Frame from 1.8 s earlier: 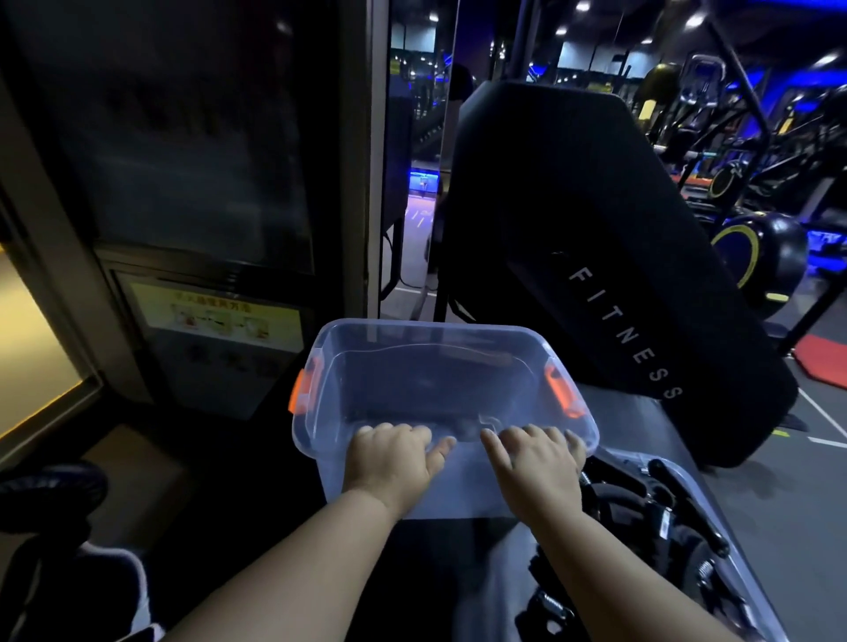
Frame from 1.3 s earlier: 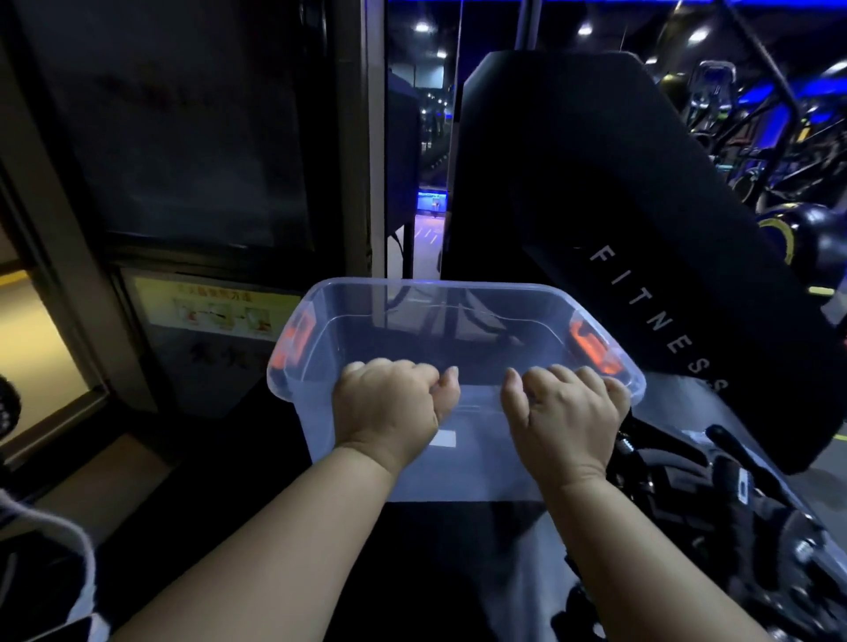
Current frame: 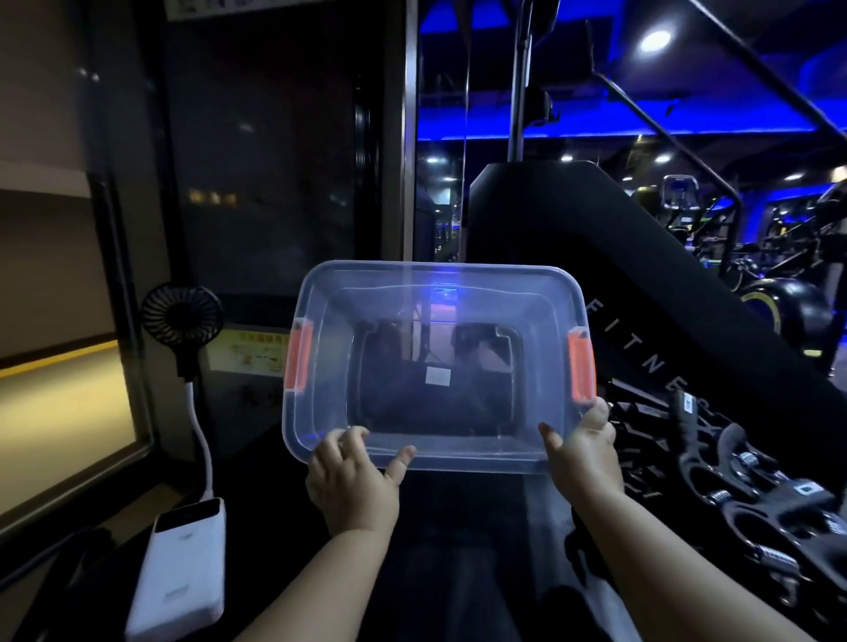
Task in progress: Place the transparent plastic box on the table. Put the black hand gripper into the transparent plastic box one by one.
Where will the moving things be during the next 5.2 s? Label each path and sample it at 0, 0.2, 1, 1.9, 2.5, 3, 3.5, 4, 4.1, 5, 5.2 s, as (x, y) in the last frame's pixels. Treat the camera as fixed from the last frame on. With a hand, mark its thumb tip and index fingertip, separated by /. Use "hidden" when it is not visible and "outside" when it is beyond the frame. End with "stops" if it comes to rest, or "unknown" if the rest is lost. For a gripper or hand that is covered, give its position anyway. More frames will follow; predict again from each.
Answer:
transparent plastic box with orange latches: (438, 368) (433, 365) (432, 363) (425, 375) (423, 386) stops
black hand gripper: (781, 529) (781, 529) (781, 529) (781, 529) (781, 529) (781, 529) (782, 515) (705, 481) (675, 484) (553, 507) (550, 505)
left hand: (411, 458)/(362, 440) (388, 444)/(321, 431) (440, 437)/(413, 467) (440, 460)/(402, 479) (447, 480)/(410, 492) (448, 479)/(410, 491) (443, 476)/(408, 490) (444, 476)/(407, 490) (444, 478)/(406, 490) (433, 483)/(439, 491) (433, 483)/(439, 489)
right hand: (545, 424)/(585, 403) (542, 423)/(584, 399) (545, 435)/(601, 402) (569, 507)/(583, 462) (651, 524)/(653, 483) (693, 537)/(733, 478) (700, 539)/(703, 488) (673, 496)/(655, 433) (632, 477)/(626, 425) (544, 470)/(542, 406) (553, 481)/(549, 409)

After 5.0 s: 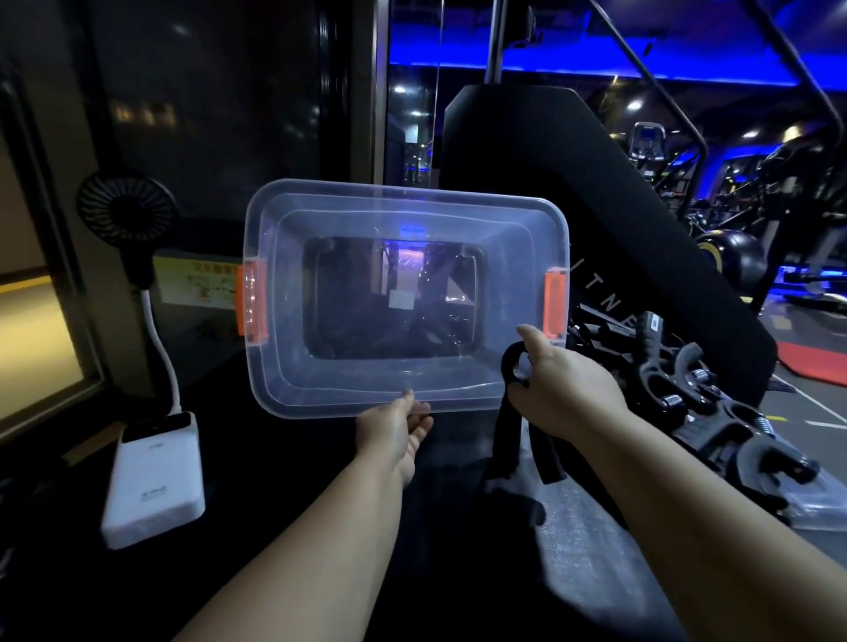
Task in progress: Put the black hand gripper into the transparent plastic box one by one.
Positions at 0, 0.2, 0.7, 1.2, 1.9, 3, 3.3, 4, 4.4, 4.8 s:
black hand gripper: (525, 410) (523, 408) (512, 406) (503, 327) (481, 318) (478, 318) (477, 318) (487, 318) stops
left hand: (412, 394)/(418, 401) (411, 394)/(417, 400) (407, 395)/(408, 399) (406, 393)/(402, 396) (403, 384)/(391, 392) (400, 381)/(387, 388) (399, 382)/(386, 387) (400, 378)/(385, 384) (399, 381)/(386, 388) (402, 384)/(392, 392)
right hand: (520, 375)/(521, 318) (528, 385)/(528, 321) (514, 397)/(504, 338) (499, 310)/(503, 269) (486, 308)/(481, 288) (481, 315)/(481, 290) (469, 333)/(477, 292) (500, 355)/(505, 335) (589, 381)/(609, 346) (609, 394)/(667, 378)

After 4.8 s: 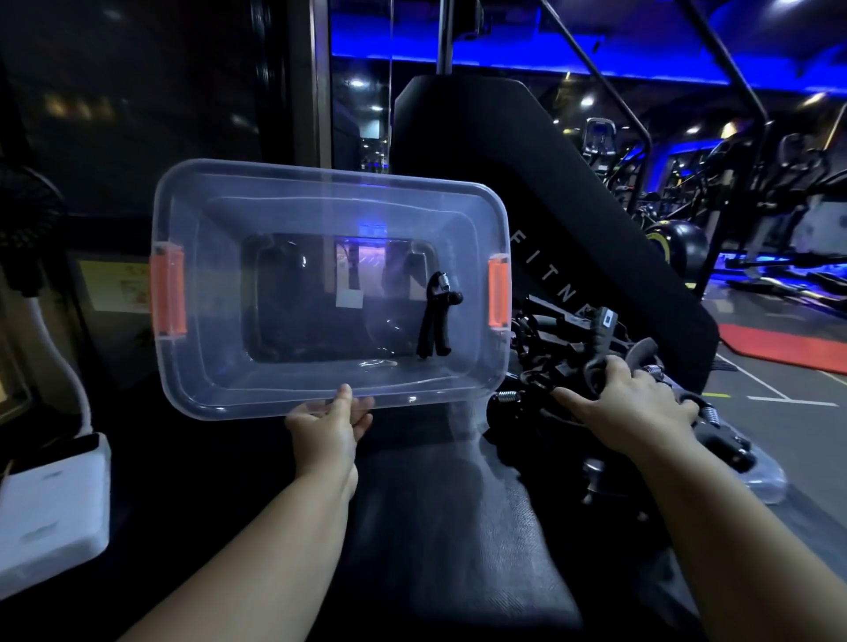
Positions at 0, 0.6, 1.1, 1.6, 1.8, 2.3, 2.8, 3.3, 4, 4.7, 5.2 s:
black hand gripper: (613, 360) (609, 357) (590, 345) (569, 337) (541, 338) (487, 334) (469, 327) (436, 329) (427, 319) stops
right hand: (554, 385)/(611, 366) (564, 395)/(599, 367) (552, 388)/(582, 352) (530, 389)/(563, 343) (500, 393)/(537, 347) (457, 391)/(479, 354) (441, 374)/(454, 340) (423, 356)/(420, 327) (423, 340)/(423, 329) (409, 343)/(406, 336) (415, 345)/(413, 338)

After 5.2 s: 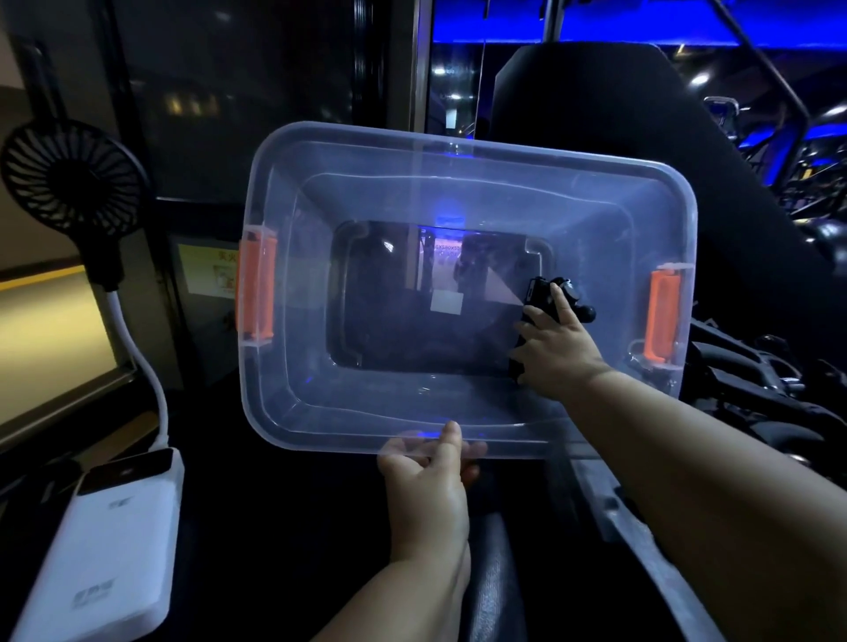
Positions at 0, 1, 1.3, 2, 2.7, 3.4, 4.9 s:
transparent plastic box with orange latches: (459, 294) (455, 294) (450, 295) (444, 299) stops
black hand gripper: hidden hidden hidden outside outside outside (784, 568)
right hand: (523, 366)/(518, 355) (504, 366)/(491, 327) (548, 396)/(548, 362) (619, 449)/(618, 419) (777, 521)/(792, 473) outside (764, 543)/(761, 421)

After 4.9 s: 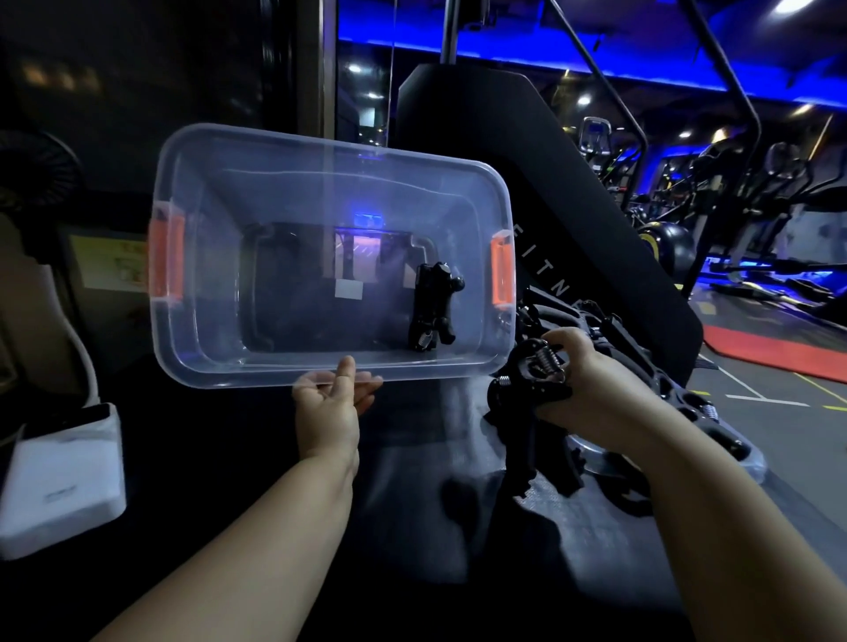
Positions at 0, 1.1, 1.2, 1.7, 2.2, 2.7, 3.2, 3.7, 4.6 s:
black hand gripper: (540, 413) (435, 303) (432, 305) (419, 305) (416, 305) stops
right hand: (536, 405)/(541, 338) (433, 293)/(439, 250) (429, 294)/(436, 251) (405, 298)/(420, 269) (399, 294)/(419, 274) (403, 300)/(410, 262) (394, 299)/(407, 255) (508, 320)/(520, 307) (596, 357)/(637, 341)

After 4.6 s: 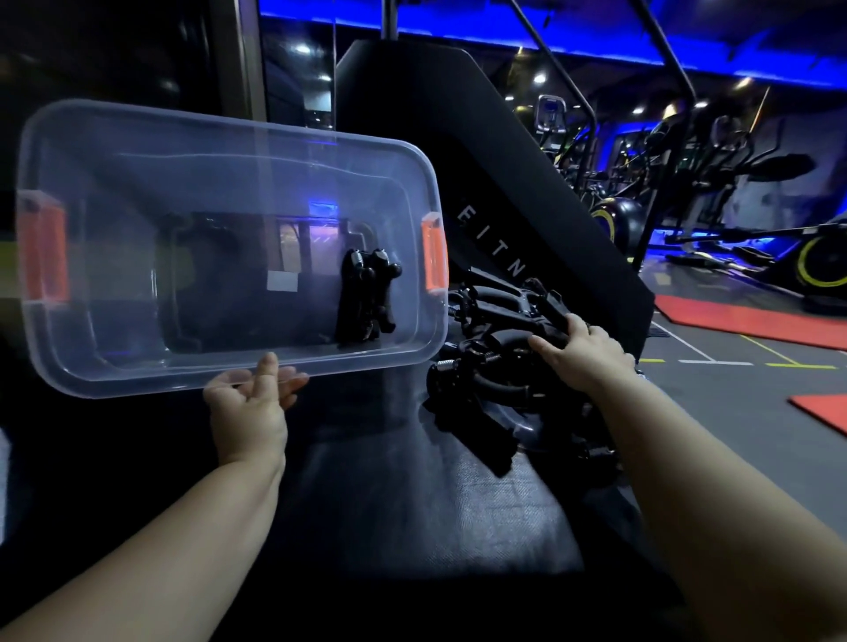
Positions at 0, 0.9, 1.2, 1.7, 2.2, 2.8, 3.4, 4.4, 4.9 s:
black hand gripper: (562, 338) (548, 324) (538, 320) (476, 289) (409, 285) (363, 382) (368, 393) (355, 280) (343, 298)
left hand: (261, 351)/(246, 364) (261, 350)/(251, 358) (261, 350)/(252, 359) (262, 350)/(253, 361) (264, 353)/(252, 362) (260, 351)/(247, 363) (265, 354)/(245, 372) (221, 364)/(218, 379) (222, 365)/(221, 378)
right hand: (530, 334)/(572, 316) (514, 351)/(559, 306) (518, 357)/(548, 292) (445, 329)/(480, 264) (371, 254)/(385, 274) (330, 325)/(335, 339) (364, 351)/(374, 318) (350, 301)/(378, 236) (328, 302)/(355, 249)

